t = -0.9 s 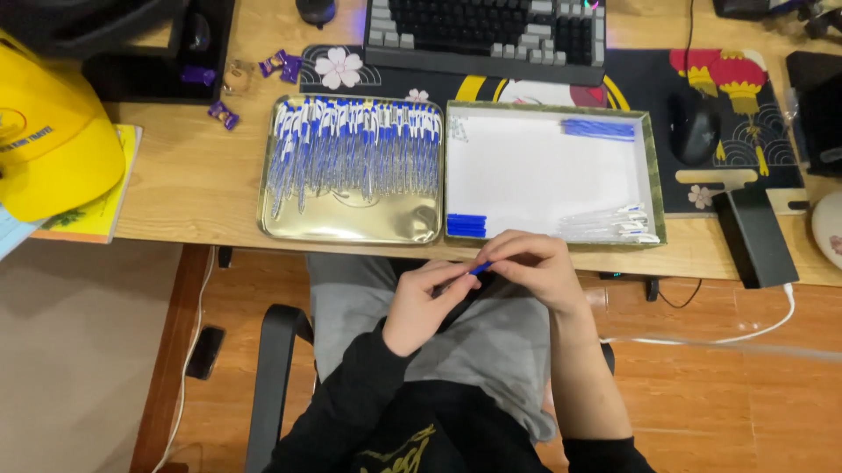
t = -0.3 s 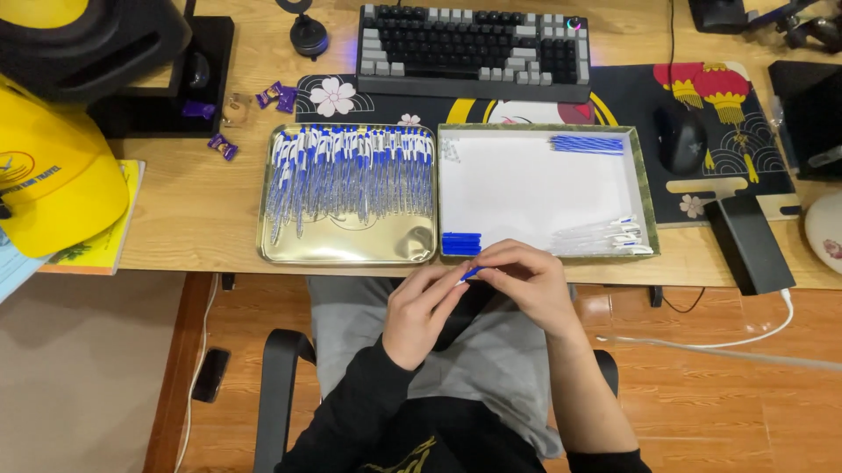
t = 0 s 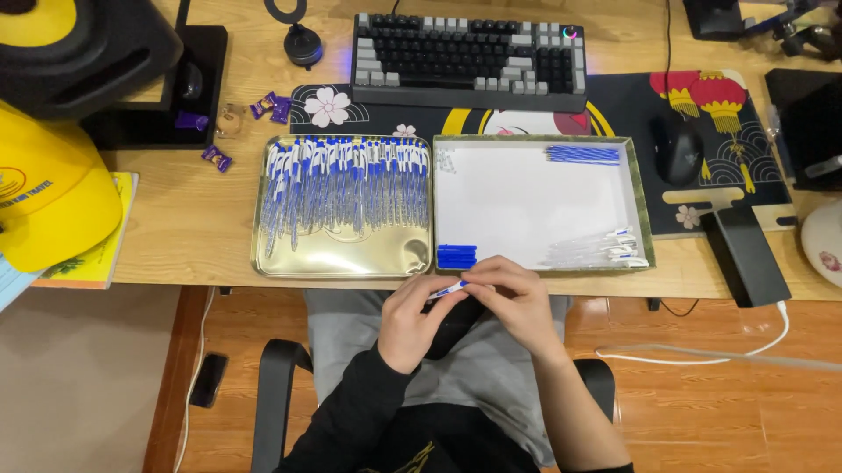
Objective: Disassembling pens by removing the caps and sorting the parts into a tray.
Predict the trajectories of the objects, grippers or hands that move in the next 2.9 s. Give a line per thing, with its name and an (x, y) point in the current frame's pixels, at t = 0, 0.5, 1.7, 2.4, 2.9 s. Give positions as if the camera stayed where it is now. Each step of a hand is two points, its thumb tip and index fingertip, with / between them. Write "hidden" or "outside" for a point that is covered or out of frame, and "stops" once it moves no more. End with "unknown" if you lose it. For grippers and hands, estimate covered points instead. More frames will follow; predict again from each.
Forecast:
blue and white ballpoint pen: (443, 292) (447, 259) (417, 269) (407, 281) (402, 287)
black computer mouse: (678, 151) (678, 151) (667, 140) (667, 132) (673, 139)
left hand: (462, 291)/(458, 276) (444, 263)/(448, 239) (419, 275)/(427, 239) (422, 264)/(419, 239) (415, 253)/(414, 237)
right hand: (468, 287)/(466, 279) (469, 260)/(462, 248) (656, 159)/(686, 132) (659, 142)/(676, 114) (700, 132)/(749, 109)

